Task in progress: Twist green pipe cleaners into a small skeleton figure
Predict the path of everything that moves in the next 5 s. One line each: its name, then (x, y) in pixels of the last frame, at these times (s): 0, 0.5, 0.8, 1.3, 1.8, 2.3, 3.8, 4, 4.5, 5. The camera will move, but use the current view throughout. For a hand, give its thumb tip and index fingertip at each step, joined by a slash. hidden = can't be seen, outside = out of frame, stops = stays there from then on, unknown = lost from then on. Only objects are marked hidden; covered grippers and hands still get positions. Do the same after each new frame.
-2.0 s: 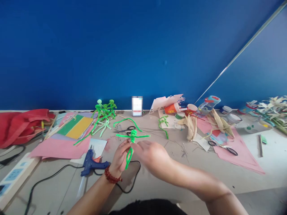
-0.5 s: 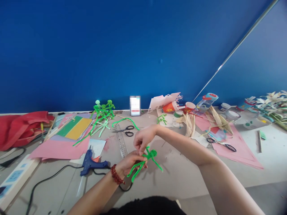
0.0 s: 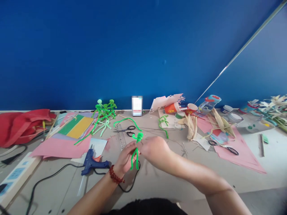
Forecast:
left hand: (139, 144)/(139, 147) (138, 147)/(136, 154) (138, 148)/(138, 150) (140, 149)/(139, 155) (140, 148)/(138, 150) (141, 146)/(139, 148) (138, 145)/(138, 144) (138, 145)/(138, 144) (140, 145)/(139, 148) (137, 142)/(136, 142)

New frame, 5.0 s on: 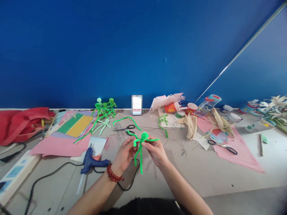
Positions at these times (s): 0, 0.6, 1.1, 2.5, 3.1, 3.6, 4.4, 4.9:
green pipe cleaner figure: (141, 144) (141, 143) (142, 143) (138, 142) (135, 142) (134, 145) (147, 160) (146, 156)
left hand: (137, 141)/(136, 141) (139, 149)/(139, 147) (139, 145)/(139, 143) (140, 144)/(138, 143) (136, 143)/(134, 141) (135, 146)/(132, 148) (145, 162)/(143, 162) unknown
right hand: (142, 144)/(144, 141) (141, 142)/(145, 144) (143, 142)/(147, 143) (142, 144)/(143, 146) (141, 153)/(137, 152) (145, 143)/(146, 146) (144, 160)/(142, 155) (135, 155)/(138, 156)

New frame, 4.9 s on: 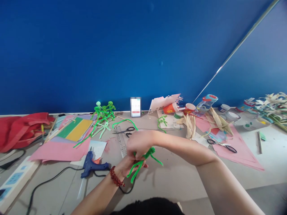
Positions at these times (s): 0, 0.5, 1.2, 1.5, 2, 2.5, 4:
green pipe cleaner figure: (145, 158) (134, 145) (137, 149) (138, 148) (135, 146) (135, 147) (134, 144)
right hand: (135, 157)/(138, 158) (142, 152)/(140, 155) (143, 148)/(147, 149) (145, 147)/(148, 148) (143, 148)/(142, 150) (141, 145)/(143, 148) (144, 149)/(142, 151)

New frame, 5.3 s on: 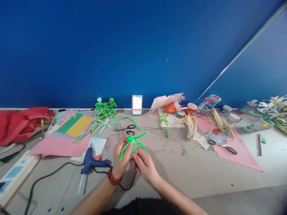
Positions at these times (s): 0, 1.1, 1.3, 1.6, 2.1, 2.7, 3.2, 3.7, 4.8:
left hand: (133, 142)/(132, 142) (136, 144)/(135, 141) (136, 144)/(134, 141) (136, 143)/(134, 140) (136, 143)/(136, 140) (138, 147)/(137, 143) (138, 146)/(136, 142) (138, 144)/(135, 143) (137, 142)/(135, 142)
right hand: (134, 154)/(135, 161) (140, 141)/(141, 148) (135, 148)/(136, 154) (140, 143)/(140, 150) (142, 147)/(141, 145) (142, 145)/(143, 144) (142, 142)/(144, 146) (141, 146)/(140, 150) (143, 147)/(142, 147)

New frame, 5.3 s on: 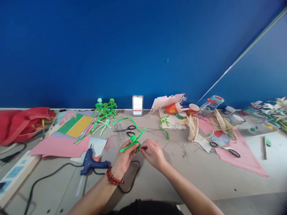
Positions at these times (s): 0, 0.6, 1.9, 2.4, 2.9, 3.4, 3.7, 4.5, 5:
green pipe cleaner figure: (135, 142) (137, 143) (141, 145) (140, 145) (140, 145) (140, 146) stops
left hand: (139, 144)/(136, 145) (140, 145)/(137, 145) (142, 148)/(141, 142) (143, 149)/(142, 144) (141, 149)/(141, 145) (141, 150)/(141, 146) (140, 148)/(141, 142) (142, 150)/(144, 144) (142, 151)/(143, 143)
right hand: (141, 148)/(141, 150) (141, 149)/(140, 150) (144, 145)/(146, 147) (144, 145)/(145, 147) (144, 146)/(145, 150) (143, 144)/(145, 144) (144, 145)/(144, 147) (142, 148)/(143, 157) (142, 147)/(149, 157)

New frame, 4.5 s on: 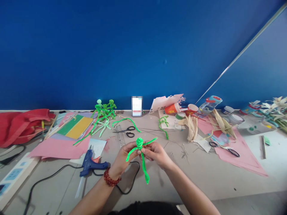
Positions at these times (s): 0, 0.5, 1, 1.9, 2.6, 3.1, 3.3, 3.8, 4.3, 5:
green pipe cleaner figure: (141, 149) (141, 148) (142, 147) (139, 143) (136, 142) (134, 142) (134, 142) (132, 140) (135, 141) (140, 145)
left hand: (141, 151)/(143, 144) (141, 152)/(143, 144) (142, 151)/(143, 141) (138, 145)/(138, 143) (135, 143)/(137, 142) (136, 144)/(135, 142) (137, 145)/(135, 142) (133, 142)/(132, 140) (134, 144)/(135, 142) (141, 147)/(140, 135)
right hand: (142, 149)/(142, 157) (141, 148)/(149, 157) (140, 148)/(144, 155) (144, 153)/(140, 148) (146, 146)/(144, 145) (143, 154)/(138, 154) (138, 157)/(133, 155) (132, 182)/(124, 178) (146, 149)/(144, 149) (143, 148)/(142, 145)

